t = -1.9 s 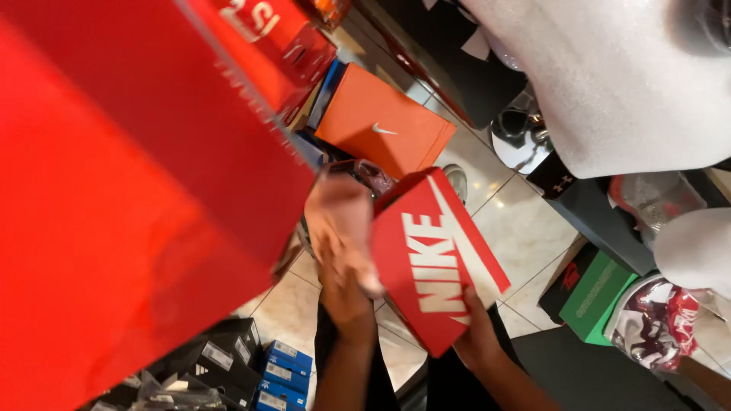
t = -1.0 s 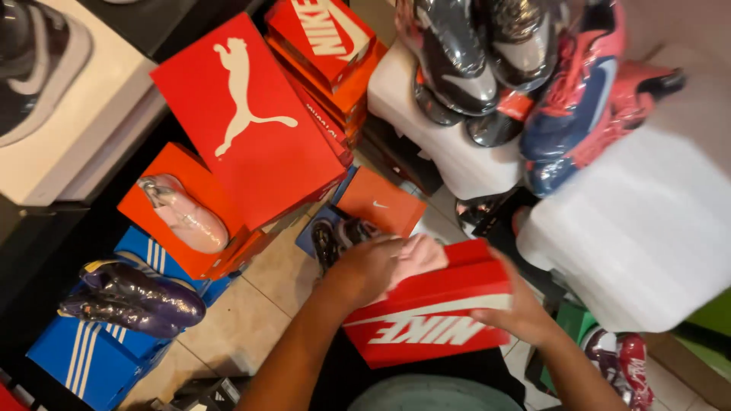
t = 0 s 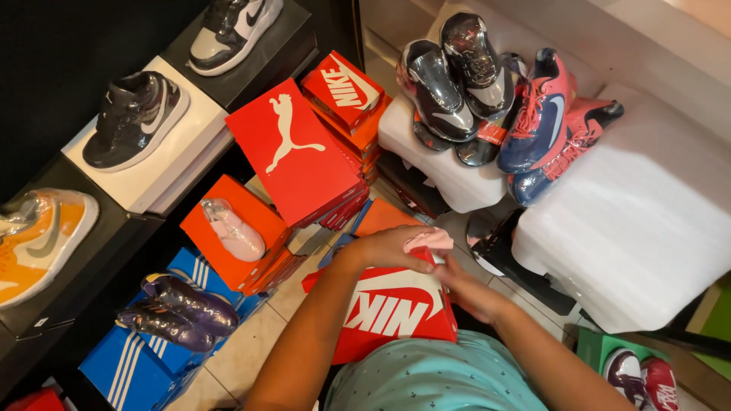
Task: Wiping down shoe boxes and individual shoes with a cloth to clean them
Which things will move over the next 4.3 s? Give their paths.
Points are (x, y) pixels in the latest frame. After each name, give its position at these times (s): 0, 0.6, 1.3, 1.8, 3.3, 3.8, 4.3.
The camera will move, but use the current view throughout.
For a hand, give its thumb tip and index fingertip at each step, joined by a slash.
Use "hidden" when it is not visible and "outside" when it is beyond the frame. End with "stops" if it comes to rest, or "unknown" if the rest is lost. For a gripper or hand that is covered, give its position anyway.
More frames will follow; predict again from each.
pink cloth: (429, 241) (449, 251) (453, 333) (433, 318) hidden hidden hidden
red Nike shoe box: (383, 308) (383, 309) (369, 305) (389, 193) (348, 93) (334, 114) (349, 108)
left hand: (443, 277)/(443, 232) (404, 279)/(408, 249) (388, 280)/(400, 243) (314, 196)/(297, 171) (357, 117)/(346, 159) (339, 126)/(335, 162) (352, 144)/(355, 143)
right hand: (433, 269)/(427, 253) (459, 250)/(465, 240) (465, 357)/(458, 349) (463, 303)/(449, 286) (549, 262)/(544, 251) unknown

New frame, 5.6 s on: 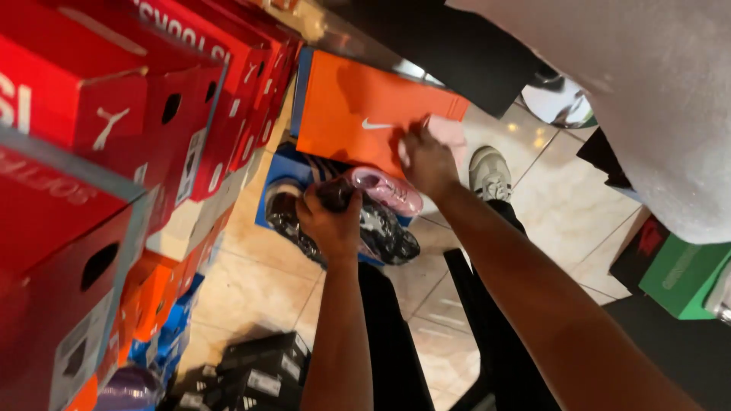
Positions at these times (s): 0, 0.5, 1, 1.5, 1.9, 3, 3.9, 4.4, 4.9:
pink cloth: (443, 135) (448, 185) (451, 178) (489, 162) (504, 213) (450, 234) (490, 148) (444, 138) (458, 148)
black plastic-wrapped shoe: (371, 223) (372, 226) (367, 239) (351, 228) (369, 167) (398, 131) (380, 122) (394, 122) (401, 127)
black plastic-wrapped shoe: (292, 223) (292, 223) (292, 223) (292, 223) (292, 223) (331, 220) (367, 163) (368, 153) (374, 150)
small pink Nike shoe: (386, 191) (386, 187) (391, 178) (423, 123) (479, 186) (399, 203) (391, 201) stops
left hand: (359, 196)/(316, 184) (366, 209)/(336, 187) (349, 239)/(317, 209) (322, 229)/(284, 202) (347, 169)/(304, 142) (339, 213)/(303, 212) (350, 150)/(347, 160) (368, 149)/(349, 148) (379, 147)/(356, 153)
right hand: (397, 159)/(400, 130) (401, 210)/(402, 173) (406, 201)/(407, 170) (437, 156)/(442, 123) (497, 215)/(505, 191) (405, 227)/(408, 205) (429, 157)/(424, 101) (435, 160)/(445, 106) (439, 172)/(454, 122)

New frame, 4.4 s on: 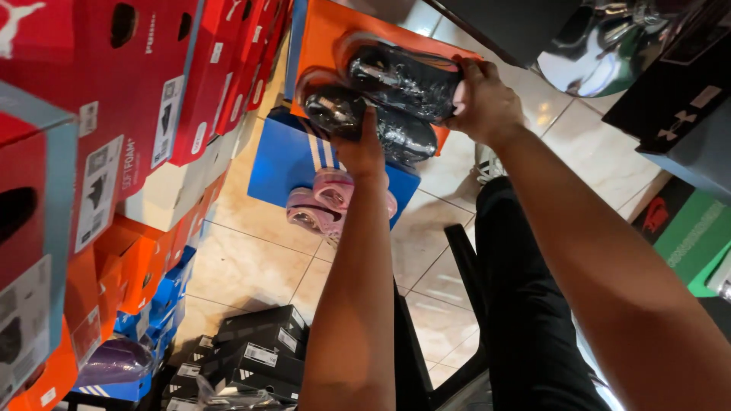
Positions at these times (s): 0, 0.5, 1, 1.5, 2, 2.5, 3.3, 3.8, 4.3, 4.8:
pink cloth: (460, 97) (478, 111) (480, 109) (479, 149) (487, 174) (504, 188) (441, 246) (667, 158) outside (627, 280)
black plastic-wrapped shoe: (400, 78) (408, 84) (410, 76) (406, 96) (394, 98) (425, 141) stops
black plastic-wrapped shoe: (368, 120) (371, 118) (370, 108) (366, 163) stops
grey sneaker with coral and blue sole: hidden hidden hidden hidden hidden outside outside outside (704, 83) (517, 190)
left hand: (369, 113)/(347, 111) (382, 111)/(355, 117) (373, 114)/(354, 111) (404, 121)/(388, 75) (399, 107)/(388, 78) (477, 210)/(483, 187) (457, 348)/(443, 348) (559, 247)/(560, 222) (545, 249)/(546, 230) (540, 278)/(500, 209)
right hand: (449, 125)/(463, 56) (453, 141)/(474, 77) (459, 136)/(480, 71) (457, 143)/(472, 90) (510, 145)/(505, 134) (490, 199)/(499, 185) (440, 265)/(438, 233) (721, 185)/outside outside (617, 288)/(651, 245)

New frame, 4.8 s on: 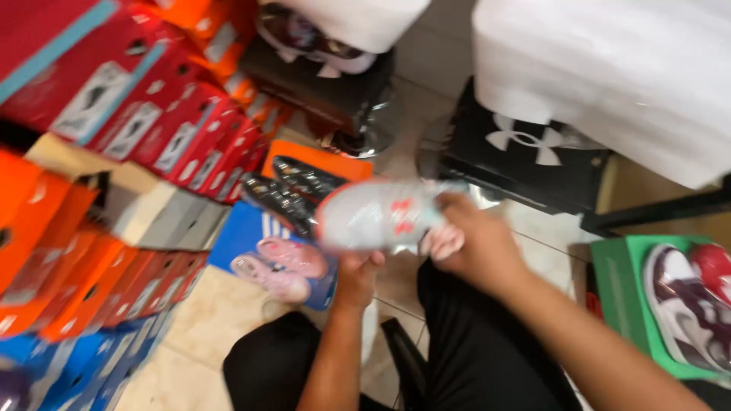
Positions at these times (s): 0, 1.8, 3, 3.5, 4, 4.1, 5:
pink cloth: (442, 241) (253, 250) (271, 305) (331, 239) (272, 263) (262, 334) (315, 325)
grey sneaker with coral and blue sole: (383, 215) (314, 251) (232, 253) (296, 239) (288, 250) (294, 241) (321, 279)
left hand: (378, 246)/(354, 211) (301, 261)/(275, 239) (179, 291)/(195, 263) (208, 246)/(243, 219) (254, 259)/(240, 241) (242, 269)/(233, 255) (292, 286)/(294, 235)
right hand: (439, 250)/(442, 208) (239, 228)/(233, 228) (261, 324)/(247, 313) (320, 270)/(312, 228) (261, 298)/(235, 267) (264, 362)/(229, 333) (321, 308)/(298, 295)

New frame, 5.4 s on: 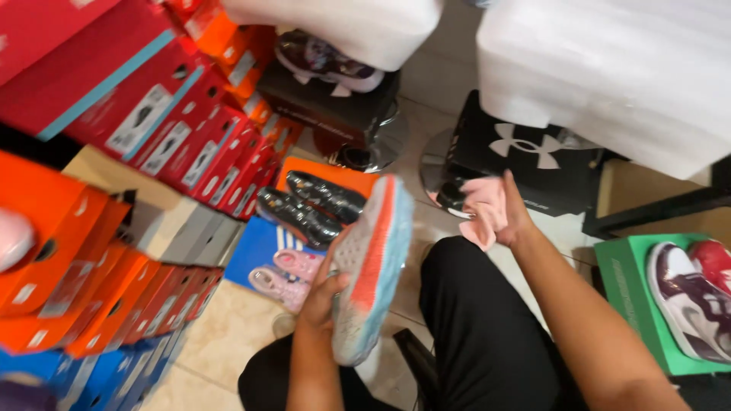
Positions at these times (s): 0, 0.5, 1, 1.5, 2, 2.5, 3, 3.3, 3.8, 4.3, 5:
pink cloth: (483, 209) (505, 212) (511, 229) (487, 236) (456, 334) (484, 312) (454, 320) (443, 330) (432, 327) (474, 374) (400, 212)
grey sneaker with coral and blue sole: (370, 268) (385, 256) (373, 252) (272, 261) outside (118, 410) (218, 279) (218, 269) (192, 314) stops
black Under Armour shoe box: (523, 158) (551, 164) (549, 166) (459, 181) (308, 352) (332, 306) (300, 283) (290, 288) (260, 325) outside outside
left hand: (348, 276)/(351, 225) (359, 265)/(364, 227) (352, 253)/(349, 222) (273, 253)/(241, 226) (132, 386)/(53, 339) (181, 363)/(124, 343) (255, 265)/(219, 254) (255, 253)/(220, 250) (213, 290)/(246, 254) (235, 349)/(211, 292) (298, 345)/(270, 286)
right hand: (509, 168)/(468, 184) (539, 190)/(509, 192) (540, 199)/(515, 207) (507, 187)/(484, 203) (450, 261)/(432, 290) (472, 251)/(459, 258) (461, 260)/(440, 262) (452, 266)/(442, 298) (433, 260)/(412, 281) (441, 321)/(414, 317) (387, 268)/(366, 234)

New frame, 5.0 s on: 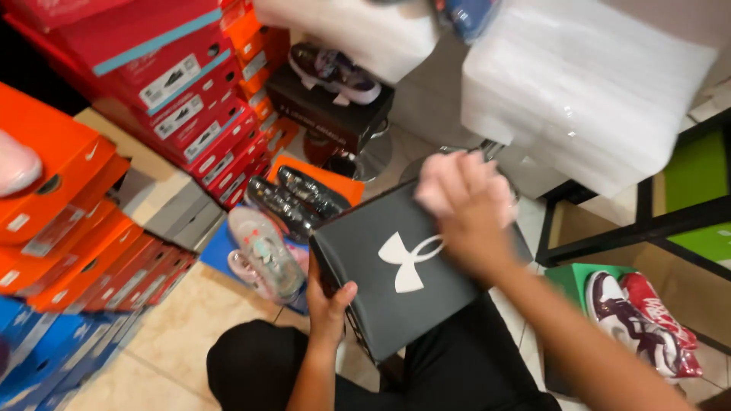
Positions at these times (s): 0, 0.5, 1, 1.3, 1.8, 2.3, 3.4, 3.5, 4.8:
pink cloth: (459, 185) (392, 300) (478, 169) (436, 217) (498, 169) (501, 248) (460, 263) (462, 261) (396, 173)
black Under Armour shoe box: (417, 263) (413, 245) (420, 270) (441, 272) (413, 266) (421, 216) (408, 181) (407, 181) (261, 235)
left hand: (350, 285)/(325, 238) (341, 287)/(318, 244) (381, 313)/(328, 251) (403, 336)/(367, 269) (331, 287)/(323, 249) (336, 267)/(354, 252) (357, 273)/(296, 240) (349, 285)/(289, 246) (211, 295)/(228, 266)
right hand: (436, 232)/(428, 198) (403, 318)/(375, 270) (447, 192)/(431, 173) (451, 253)/(412, 233) (508, 186)/(493, 175) (483, 261)/(504, 239) (465, 222)/(445, 217) (464, 218)/(444, 213) (398, 177)/(393, 168)

